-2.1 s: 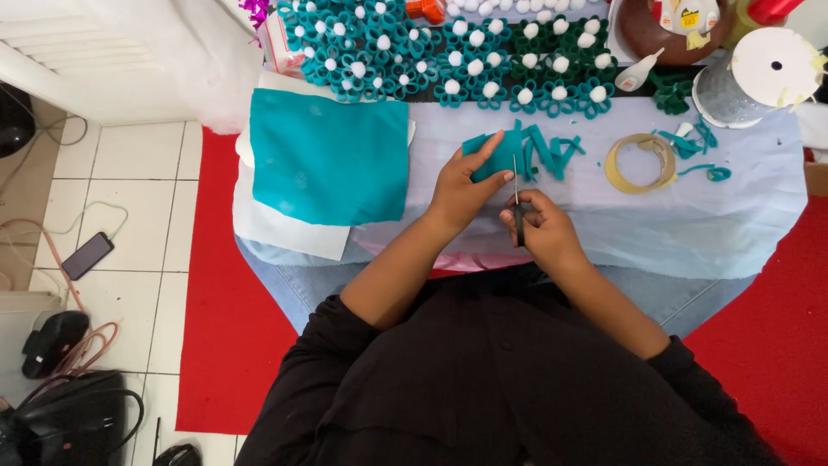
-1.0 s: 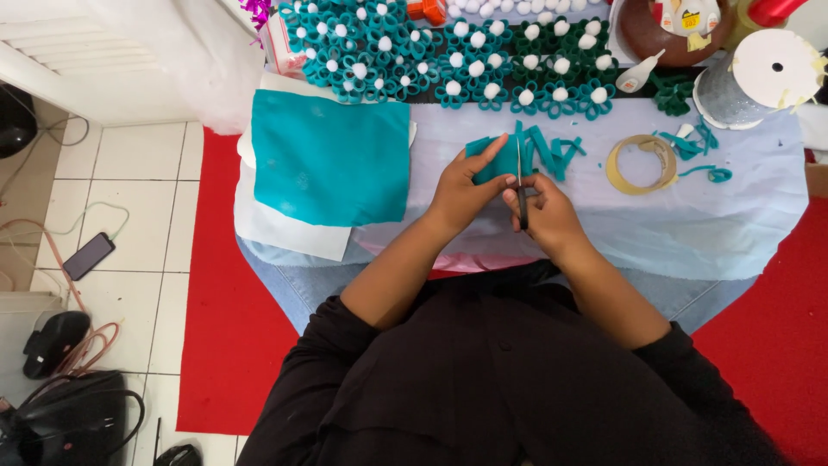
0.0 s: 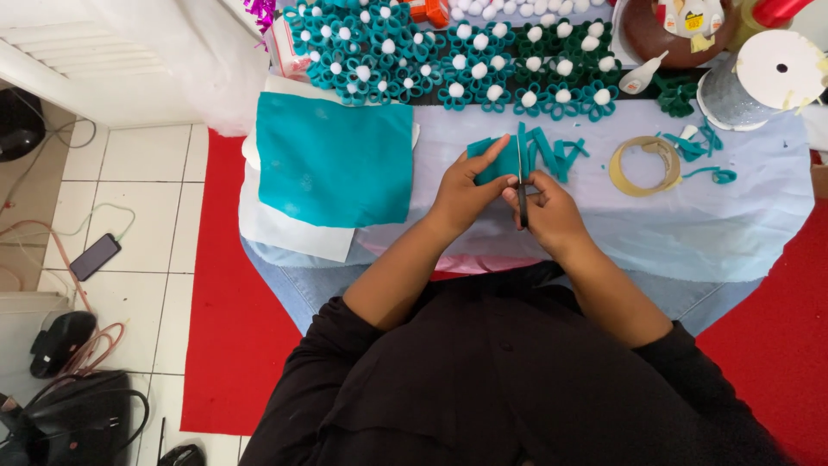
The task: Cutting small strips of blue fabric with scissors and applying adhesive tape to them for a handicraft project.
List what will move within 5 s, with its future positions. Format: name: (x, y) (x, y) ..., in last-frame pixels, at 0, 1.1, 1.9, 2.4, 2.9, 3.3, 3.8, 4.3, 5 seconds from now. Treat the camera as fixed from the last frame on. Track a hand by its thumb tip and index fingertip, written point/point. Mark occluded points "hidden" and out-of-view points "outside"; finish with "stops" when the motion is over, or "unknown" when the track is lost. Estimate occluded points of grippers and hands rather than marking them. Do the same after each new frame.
black-handled scissors: (521, 186) (524, 181) (527, 209) (521, 206) (519, 206) (520, 205) (520, 202) (519, 195) (519, 185)
right hand: (503, 191)/(510, 191) (504, 182)/(514, 185) (512, 220)/(521, 207) (506, 216)/(514, 205) (506, 218)/(513, 207) (503, 215)/(510, 206) (503, 212)/(510, 202) (502, 204)/(509, 195) (503, 192)/(512, 185)

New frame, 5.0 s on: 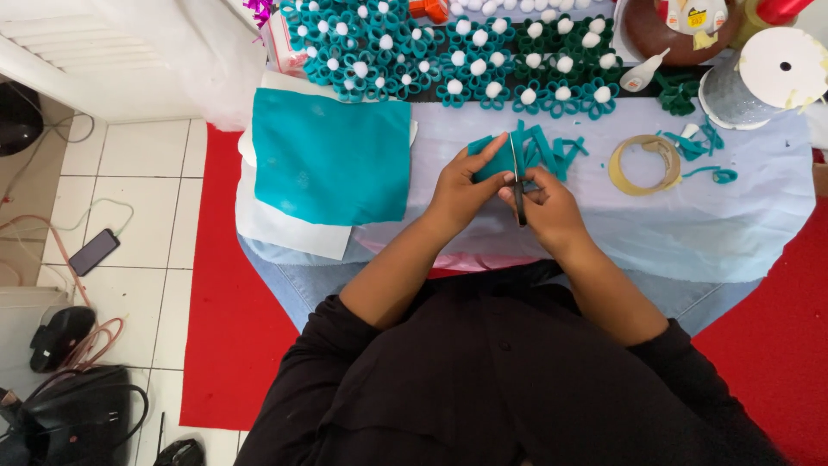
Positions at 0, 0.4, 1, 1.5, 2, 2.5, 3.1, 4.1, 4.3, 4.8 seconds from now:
black-handled scissors: (517, 184) (518, 183) (520, 180) (533, 206) (517, 220) (532, 209) (528, 210) stops
left hand: (508, 176)/(500, 136) (509, 176)/(501, 136) (508, 178)/(504, 139) (493, 168)/(494, 131) (497, 168)/(501, 138) (504, 168)/(508, 143) (502, 171)/(503, 139) (499, 174)/(515, 161) stops
right hand: (502, 192)/(511, 184) (500, 194)/(510, 184) (505, 187)/(516, 182) (514, 215)/(522, 204) (500, 235)/(507, 213) (514, 216)/(518, 204) (511, 220)/(517, 204) stops

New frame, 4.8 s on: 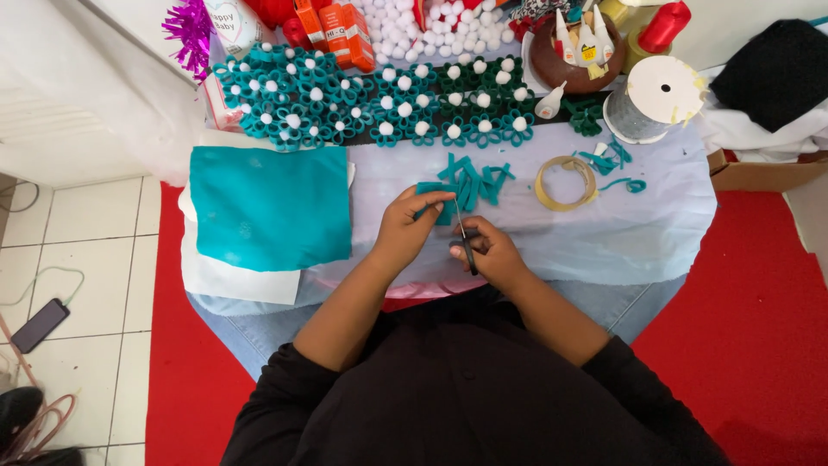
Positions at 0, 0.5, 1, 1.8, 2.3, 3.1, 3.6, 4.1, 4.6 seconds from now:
black-handled scissors: (464, 238) (463, 237) (467, 230) (462, 228) (456, 223) stops
left hand: (434, 204)/(447, 194) (434, 207)/(447, 195) (433, 202)/(431, 170) (432, 209)/(424, 175) stops
right hand: (450, 250)/(455, 232) (450, 253)/(455, 232) (452, 243)/(457, 227) (446, 242)/(453, 226) (441, 232)/(444, 220) stops

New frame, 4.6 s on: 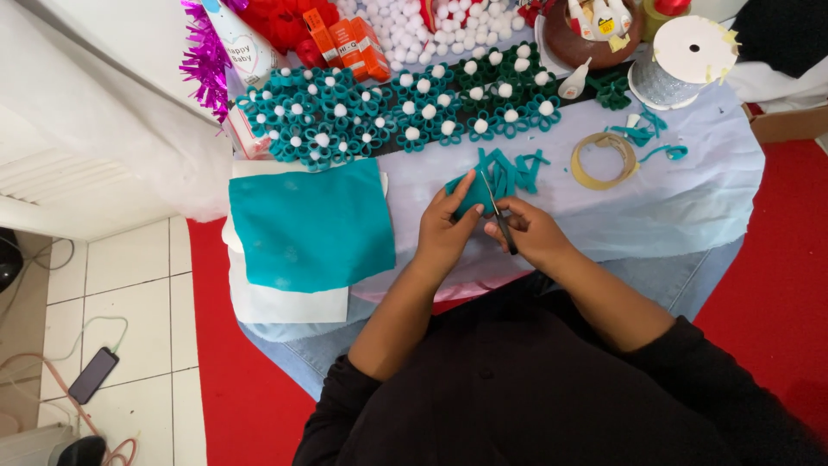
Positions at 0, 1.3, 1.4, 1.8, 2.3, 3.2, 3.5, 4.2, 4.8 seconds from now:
black-handled scissors: (498, 215) (497, 211) (498, 211) (496, 208) (499, 207) (459, 164) (561, 117) (697, 85) (501, 236)
small folded teal fabric piece: (471, 194) (471, 193) (470, 193) (472, 195) (472, 193) (438, 182) (446, 182) (465, 192) (460, 189)
left hand: (479, 210)/(468, 174) (475, 210)/(466, 175) (476, 209)/(466, 174) (477, 211)/(469, 176) (477, 211)/(469, 176) (447, 200)/(418, 166) (454, 201)/(431, 164) (470, 201)/(463, 171) (468, 203)/(452, 169)
right hand: (482, 226)/(486, 215) (484, 224)/(489, 211) (483, 225)/(490, 211) (483, 220)/(488, 208) (483, 221)/(490, 205) (470, 177)/(465, 160) (559, 127)/(562, 105) (671, 112)/(688, 86) (487, 257)/(499, 241)

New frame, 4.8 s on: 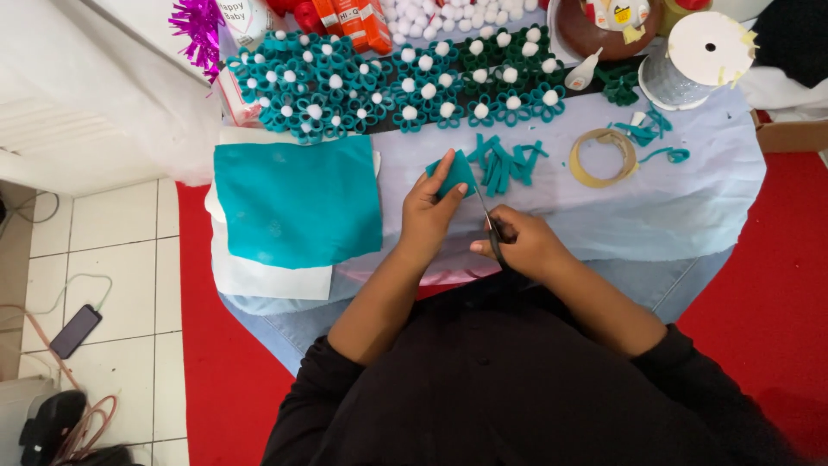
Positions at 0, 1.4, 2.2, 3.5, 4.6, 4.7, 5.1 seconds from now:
black-handled scissors: (490, 227) (487, 222) (486, 219) (477, 200) (487, 194) (500, 183) (531, 176)
right hand: (474, 246)/(489, 231) (470, 237)/(482, 225) (469, 237)/(479, 224) (454, 218)/(480, 189) (472, 210)/(490, 195) (478, 200)/(504, 180) (505, 192)/(522, 149)

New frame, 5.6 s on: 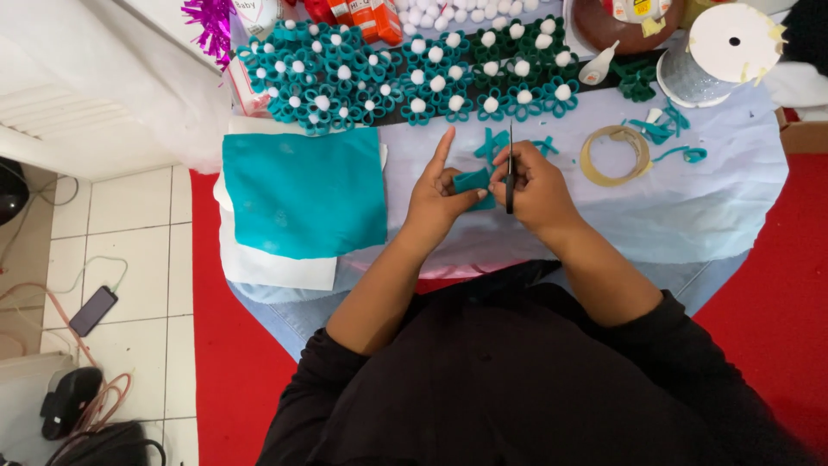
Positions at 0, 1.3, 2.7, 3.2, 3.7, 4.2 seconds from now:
black-handled scissors: (510, 172) (546, 153) (502, 214) stops
small folded teal fabric piece: (472, 188) (482, 183) (466, 165) stops
left hand: (482, 195)/(448, 133) (474, 190)/(491, 176) (476, 178)/(463, 145) (480, 184)/(467, 149) stops
right hand: (491, 187)/(497, 163) (520, 156)/(531, 140) (483, 230)/(491, 226) stops

